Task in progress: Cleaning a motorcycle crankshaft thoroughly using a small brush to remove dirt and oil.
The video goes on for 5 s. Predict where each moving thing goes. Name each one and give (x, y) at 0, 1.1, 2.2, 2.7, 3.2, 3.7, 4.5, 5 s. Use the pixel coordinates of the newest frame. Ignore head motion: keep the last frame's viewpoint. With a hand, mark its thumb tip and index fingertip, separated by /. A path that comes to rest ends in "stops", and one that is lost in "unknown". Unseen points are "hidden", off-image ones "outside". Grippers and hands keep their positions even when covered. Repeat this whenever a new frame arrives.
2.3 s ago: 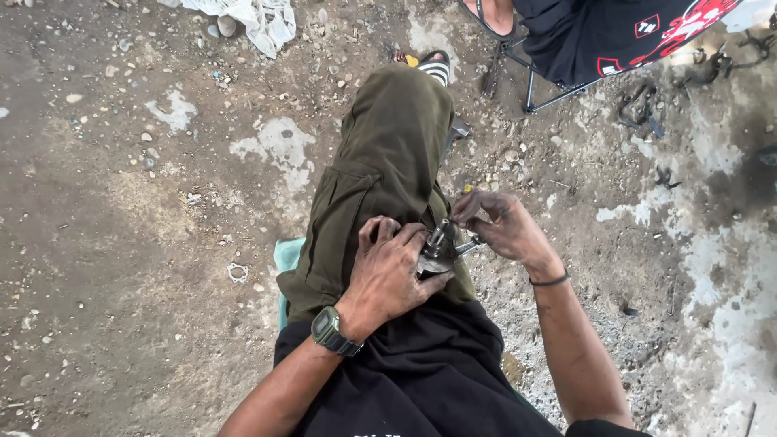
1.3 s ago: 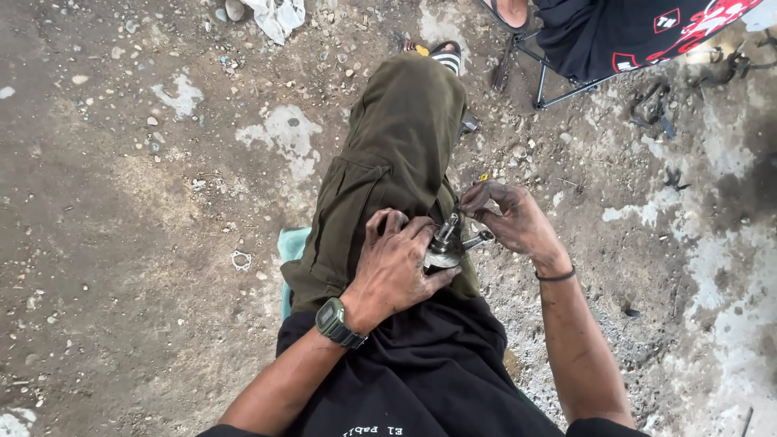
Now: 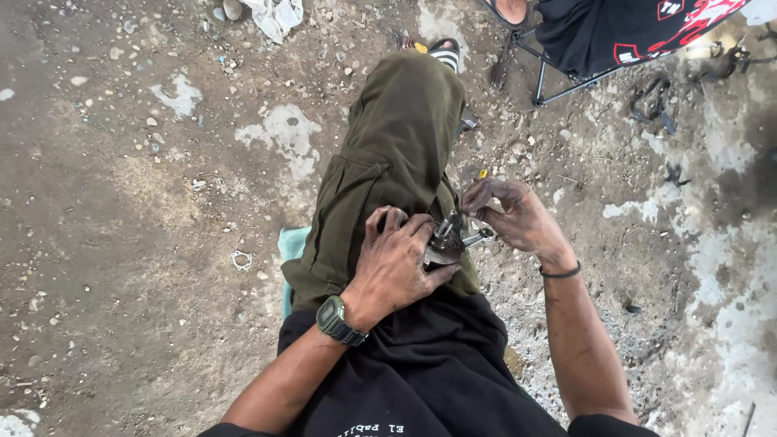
metal motorcycle crankshaft: (446, 244) (446, 244) (439, 260) (437, 255) (435, 258) (441, 252) (431, 257) (442, 254)
small yellow-handled brush: (478, 181) (490, 178) (454, 218) (467, 212) (464, 232) (464, 230) stops
left hand: (457, 271)/(433, 230) (459, 271)/(432, 230) (428, 284)/(436, 239) (408, 265)/(431, 239) (396, 242)/(422, 234) (432, 281)/(418, 252) (409, 279)/(401, 246) (435, 246)/(428, 230)
right hand: (468, 216)/(464, 213) (473, 211)/(467, 207) (465, 233)/(458, 225) (469, 227)/(462, 215) (469, 242)/(460, 221) (458, 230)/(450, 225) (482, 233)/(472, 240) (464, 236)/(459, 236)

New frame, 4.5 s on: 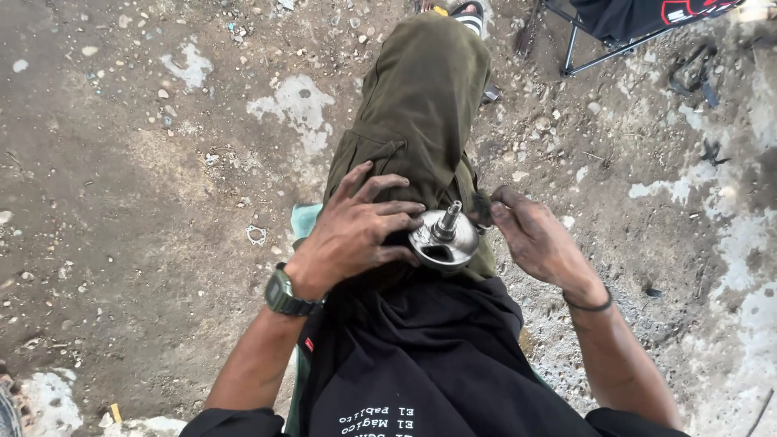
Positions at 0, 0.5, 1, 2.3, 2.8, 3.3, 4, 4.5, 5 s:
metal motorcycle crankshaft: (444, 238) (456, 235) (455, 242) (458, 235) (459, 233) (462, 241) (448, 240) stops
small yellow-handled brush: (480, 206) (476, 207) (501, 217) (505, 196) (567, 237) (618, 236) (525, 251) (511, 246) (532, 248)
left hand: (421, 261)/(413, 226) (449, 227)/(442, 209) (452, 227)/(444, 215) (466, 220)/(461, 192) (465, 224)/(451, 207) (461, 266)/(453, 200) (430, 185)/(467, 200) (440, 197)/(467, 198) (448, 203)/(466, 205)
right hand: (500, 213)/(489, 220) (481, 217)/(476, 216) (459, 214)/(466, 212) (516, 213)/(525, 162) (577, 233)/(557, 191) (594, 227)/(573, 222) (498, 237)/(510, 237) (479, 237)/(493, 237) (507, 237)/(521, 241)

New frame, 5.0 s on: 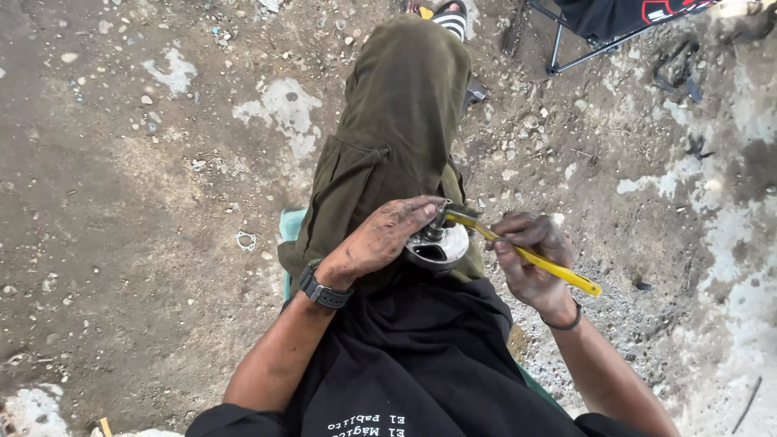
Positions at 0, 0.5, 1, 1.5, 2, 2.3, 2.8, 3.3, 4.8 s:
metal motorcycle crankshaft: (437, 240) (438, 240) (441, 241) (437, 240) (437, 241) (438, 241) (436, 247) (435, 248) (430, 260)
small yellow-handled brush: (520, 251) (505, 249) (510, 246) (511, 247) (540, 238) (536, 236) (532, 237) (532, 254) (523, 288)
left hand: (434, 207)/(453, 209) (432, 201)/(455, 204) (428, 199)/(458, 209) (418, 188)/(459, 207) (404, 182)/(457, 203) (406, 191)/(451, 211) (417, 193)/(452, 236) (421, 195)/(444, 239) (433, 214)/(425, 261)
right hand: (495, 240)/(509, 244) (468, 239)/(483, 240) (480, 237)/(492, 238) (487, 243)/(494, 243) (517, 237)/(525, 239) (516, 236)/(518, 238) (505, 232)/(509, 238) (504, 249)/(513, 253) (496, 288)/(506, 289)

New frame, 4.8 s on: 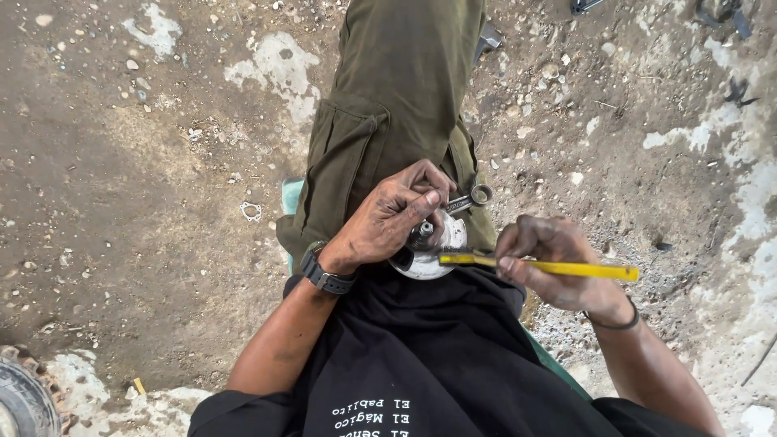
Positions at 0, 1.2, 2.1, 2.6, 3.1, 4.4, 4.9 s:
metal motorcycle crankshaft: (432, 242) (436, 236) (439, 234) (441, 215) (446, 200) (459, 142) (409, 164)
small yellow-handled brush: (537, 266) (562, 251) (547, 257) (488, 223) (499, 204) (574, 170) (567, 191)
left hand: (434, 191)/(427, 242) (436, 188)/(430, 237) (434, 178)/(436, 225) (364, 143)/(461, 156) (337, 128)/(445, 122) (423, 115)/(450, 87) (372, 136)/(395, 109)
right hand: (506, 265)/(517, 267) (527, 248)/(536, 254) (509, 235)/(524, 242) (432, 263)/(464, 218) (444, 225)/(486, 205) (550, 211)/(542, 147) (586, 237)/(578, 216)

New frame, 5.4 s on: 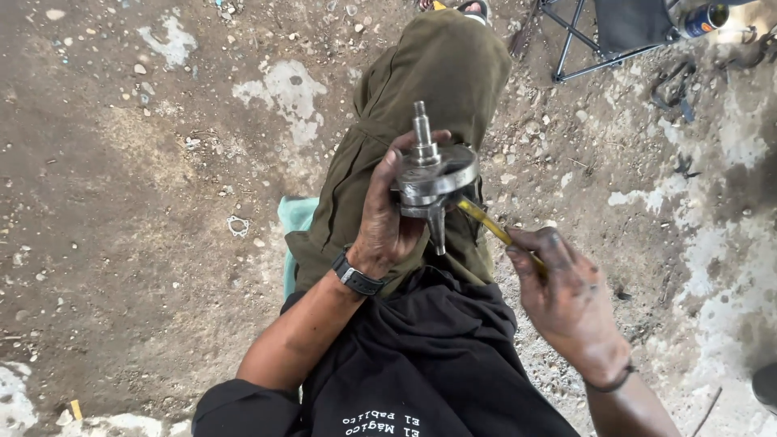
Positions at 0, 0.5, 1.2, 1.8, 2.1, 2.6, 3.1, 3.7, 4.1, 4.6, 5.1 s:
metal motorcycle crankshaft: (435, 178) (424, 181) (425, 184) (424, 187) (425, 185) (423, 188) (423, 187) (421, 186) (423, 186) (428, 183) (420, 187)
small yellow-handled brush: (499, 232) (478, 233) (499, 229) (520, 232) (516, 202) (490, 231) (480, 240) (481, 243) (488, 237) (464, 247) (490, 214)
left hand: (393, 160)/(427, 132) (384, 167)/(404, 147) (376, 168)/(399, 150) (372, 167)/(401, 154) (374, 167)/(403, 152) (391, 176)/(407, 165) (391, 176)/(407, 166) (376, 168)/(394, 156) (377, 169)/(394, 159) (390, 169)/(403, 163) (388, 176)/(404, 159)
right hand: (521, 255)/(516, 242) (494, 262)/(489, 236) (520, 250)/(517, 234) (541, 256)/(538, 232) (533, 222)/(532, 206) (503, 243)/(499, 238) (493, 258)/(490, 253) (498, 265)/(494, 254) (503, 263)/(531, 235) (482, 267)/(489, 258) (508, 235)/(500, 230)

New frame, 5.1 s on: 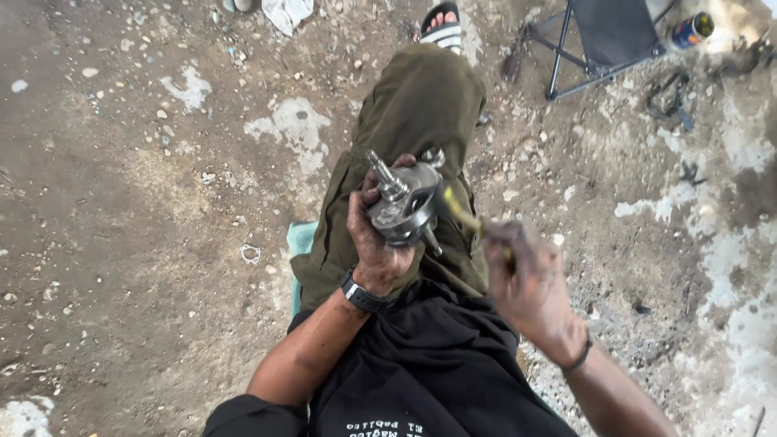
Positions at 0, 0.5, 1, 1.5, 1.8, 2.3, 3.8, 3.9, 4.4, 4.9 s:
metal motorcycle crankshaft: (407, 203) (402, 204) (404, 202) (400, 202) stops
small yellow-handled brush: (475, 225) (473, 215) (452, 241) (456, 239) (456, 236) (467, 219) (454, 236) (465, 210) (455, 233) (460, 230)
left hand: (377, 194)/(390, 178) (370, 190)/(386, 173) (372, 192)/(384, 179) (369, 196)/(384, 184) (368, 198)/(380, 188) (372, 190)/(387, 179) (354, 201)/(376, 186) (359, 190)/(389, 166) (364, 195)/(384, 184) (363, 191)/(384, 179)
right hand: (493, 243)/(486, 239) (490, 232)/(486, 230) (472, 260)/(463, 250) (474, 258)/(468, 250) (472, 255)/(466, 249) (485, 239)/(479, 234) (475, 255)/(464, 248) (484, 229)/(476, 224) (477, 252)/(468, 246) (481, 249)/(471, 241)

